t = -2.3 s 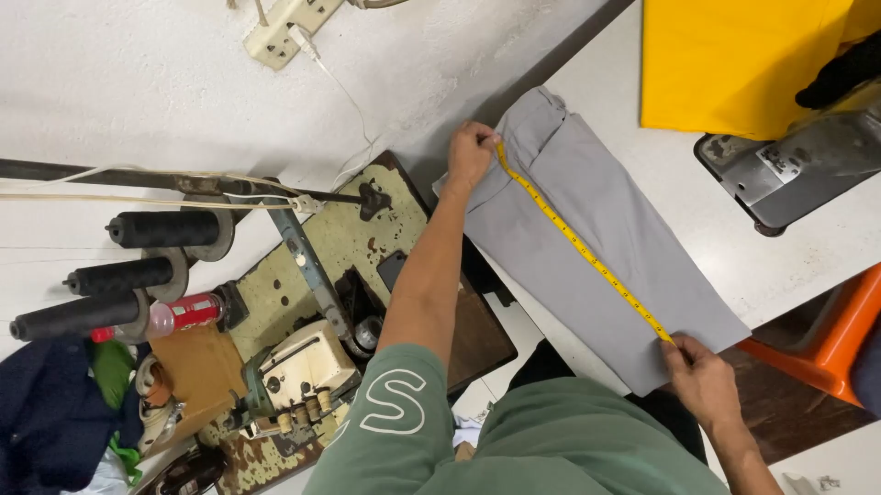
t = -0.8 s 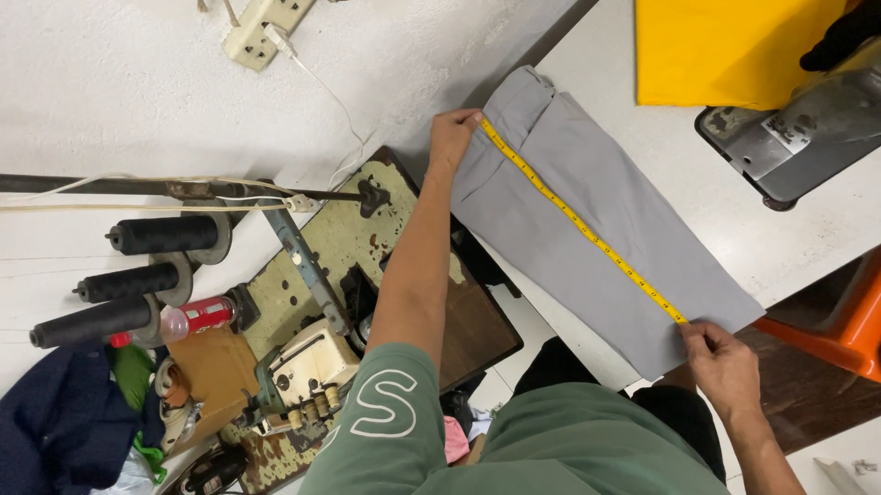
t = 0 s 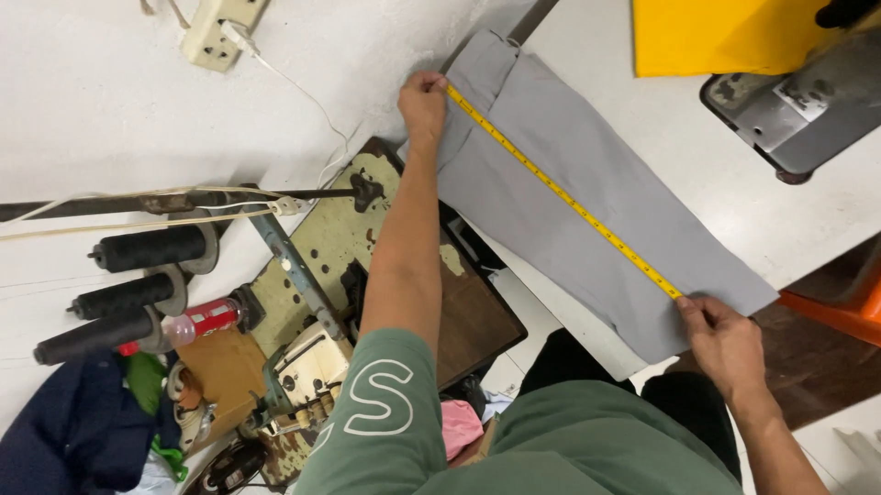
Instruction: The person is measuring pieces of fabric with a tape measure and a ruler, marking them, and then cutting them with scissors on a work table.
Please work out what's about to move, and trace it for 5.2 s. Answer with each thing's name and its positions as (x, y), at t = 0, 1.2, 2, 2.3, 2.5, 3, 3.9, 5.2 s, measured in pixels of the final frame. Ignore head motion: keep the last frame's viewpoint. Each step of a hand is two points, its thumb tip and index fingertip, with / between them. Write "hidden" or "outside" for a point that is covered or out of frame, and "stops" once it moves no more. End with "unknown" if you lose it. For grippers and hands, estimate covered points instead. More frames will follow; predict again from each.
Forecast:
grey trousers: (578, 199) (578, 199) (564, 182) (582, 181) (586, 201) (586, 201) (586, 201) (576, 216)
yellow tape measure: (562, 194) (559, 193) (522, 165) (512, 149) (518, 150) (547, 173) (593, 222) (555, 241)
left hand: (441, 84)/(445, 80) (442, 88)/(450, 82) (602, 199)/(610, 162) (500, 99)/(494, 65) (509, 133)/(510, 127) (520, 146)/(518, 149) (500, 136)/(502, 138) (495, 135)/(498, 136)
right hand: (684, 301)/(681, 308) (689, 307)/(690, 329) (632, 268)/(642, 281) (539, 164)/(550, 178) (532, 159)/(539, 169) (581, 211)/(590, 232) (682, 331)/(706, 315) (673, 401)/(666, 396)

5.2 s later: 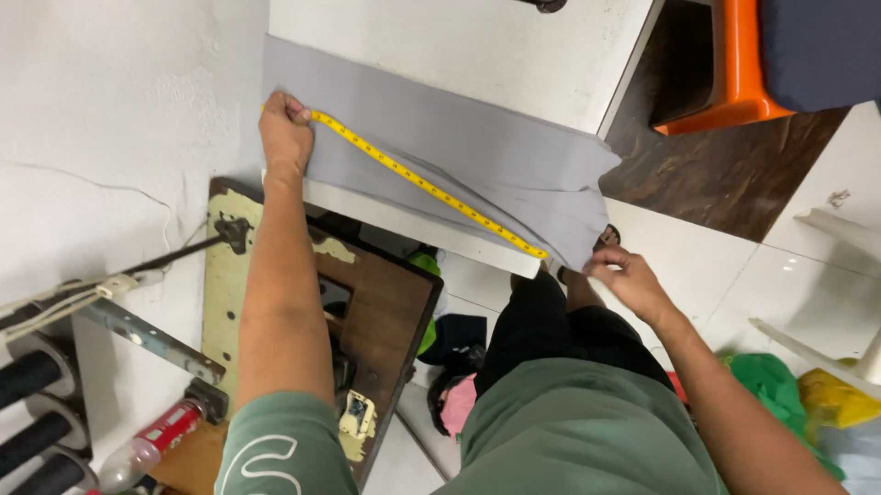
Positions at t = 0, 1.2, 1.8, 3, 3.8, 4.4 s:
grey trousers: (440, 151) (441, 170) (457, 160) (435, 150) (415, 148) (423, 147)
yellow tape measure: (420, 183) (355, 142) (424, 183) (445, 139) (428, 143) (442, 144)
right hand: (587, 267)/(583, 267) (473, 344)/(479, 348) (691, 188)/(697, 160) (587, 239)/(591, 234) (536, 178)/(543, 150) (599, 149)/(602, 151)

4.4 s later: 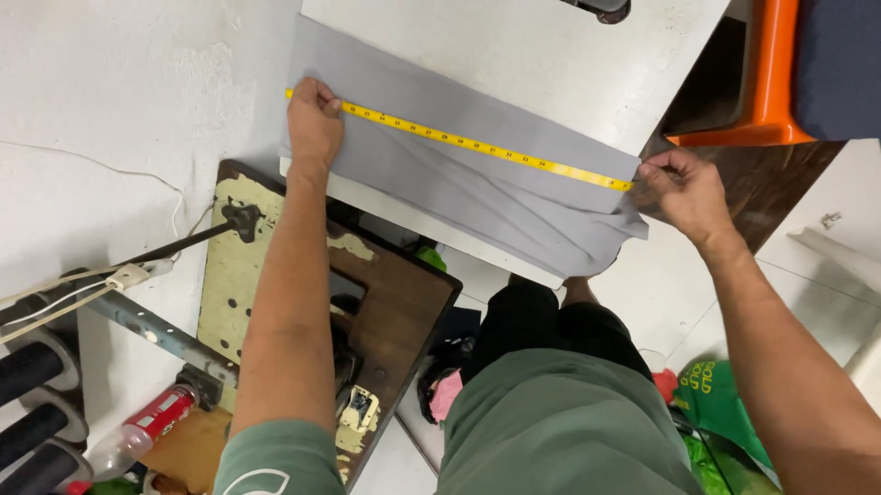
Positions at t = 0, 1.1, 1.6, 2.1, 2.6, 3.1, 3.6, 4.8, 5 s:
grey trousers: (461, 151) (456, 153) (498, 165) stops
yellow tape measure: (468, 143) (471, 136) (450, 137) (435, 150) (438, 152) (441, 151) (483, 167) stops
left hand: (330, 104)/(331, 104) (332, 101)/(332, 103) (330, 107)/(331, 108) (330, 103)/(330, 103) (329, 105)/(328, 105) (412, 148)/(406, 129) (553, 191)/(520, 174) (566, 191)/(523, 171) (566, 201)/(516, 178)
right hand: (641, 169)/(643, 171) (499, 235)/(502, 229) (550, 184)/(553, 165) (552, 212)/(553, 220) (556, 212)/(567, 224) (553, 205)/(568, 212) (570, 177)/(574, 173) unknown

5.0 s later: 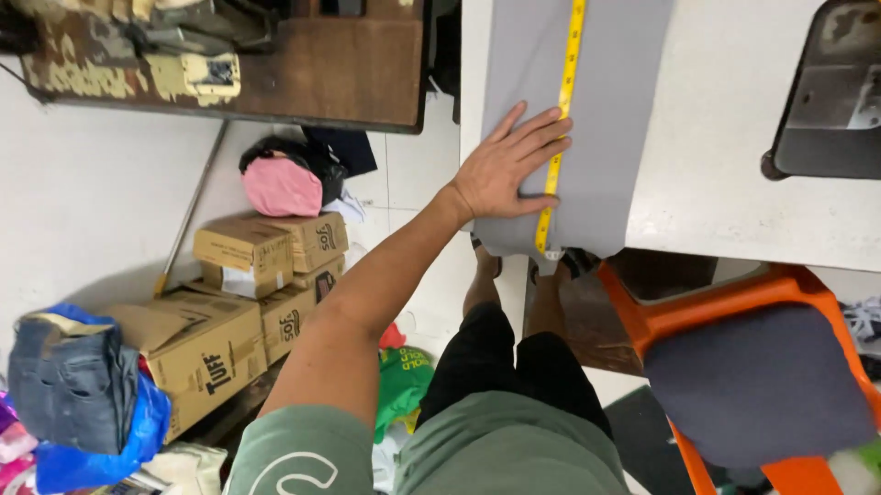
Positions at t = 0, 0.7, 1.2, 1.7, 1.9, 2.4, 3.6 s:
yellow tape measure: (567, 89) (567, 89) (567, 89) (567, 89) (567, 89) (695, 149) hidden
red tailor's chalk: hidden (570, 181) (668, 189) (775, 198) (767, 190) stops
right hand: (821, 291)/(834, 287) (559, 183)/(554, 181) (561, 194)/(562, 195) (761, 203)/(795, 174) (577, 246)/(591, 238) (760, 459)/(757, 439) (803, 315)/(817, 314)

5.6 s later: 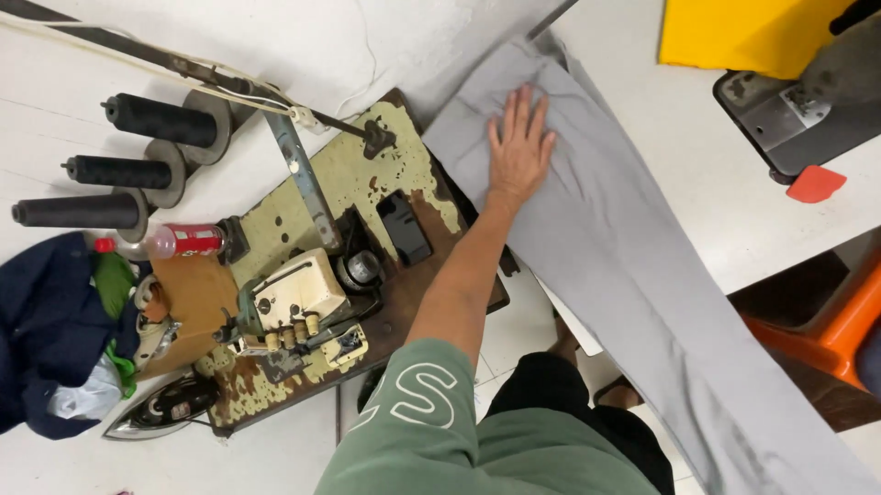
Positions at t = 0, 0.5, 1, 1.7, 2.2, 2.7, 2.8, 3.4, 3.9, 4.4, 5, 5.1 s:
grey trousers: (633, 261) (661, 241) (491, 345) (530, 226) (560, 216) (568, 218) (572, 212) (582, 208) (582, 215) (572, 216) stops
left hand: (552, 135)/(543, 101) (558, 132)/(540, 118) (209, 400)/(188, 415) (533, 232)/(529, 217) (590, 152)/(585, 154) (621, 147)/(606, 137) (640, 148)/(627, 134) (688, 123)/(673, 127) (632, 112)/(617, 134) (569, 177)/(575, 165) (646, 113)/(637, 125) (657, 104)/(647, 121)

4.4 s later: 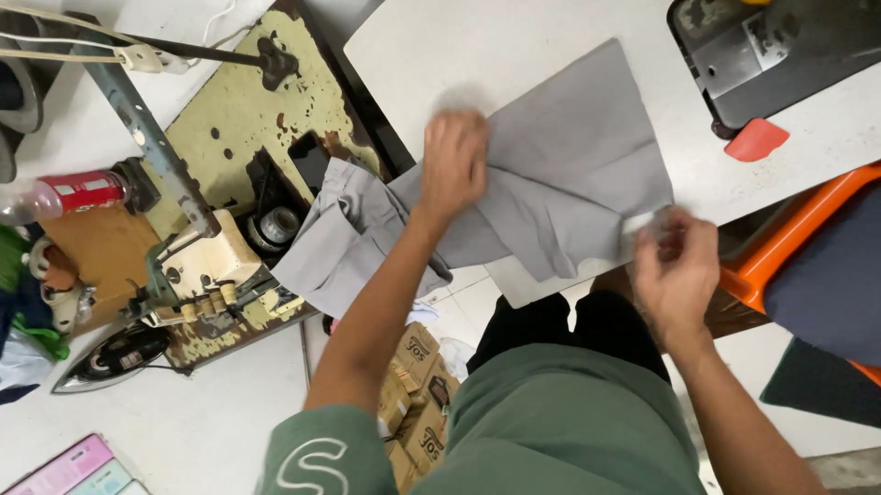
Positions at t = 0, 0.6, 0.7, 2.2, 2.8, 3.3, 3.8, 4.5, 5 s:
left hand: (488, 151)/(494, 137) (574, 76)/(569, 84) (589, 64)/(581, 77) (510, 204)/(471, 160) (528, 214)/(496, 177) outside unknown
right hand: (639, 235)/(660, 224) (652, 205)/(637, 222) (646, 193)/(634, 218) (546, 164)/(560, 99) outside outside outside outside outside

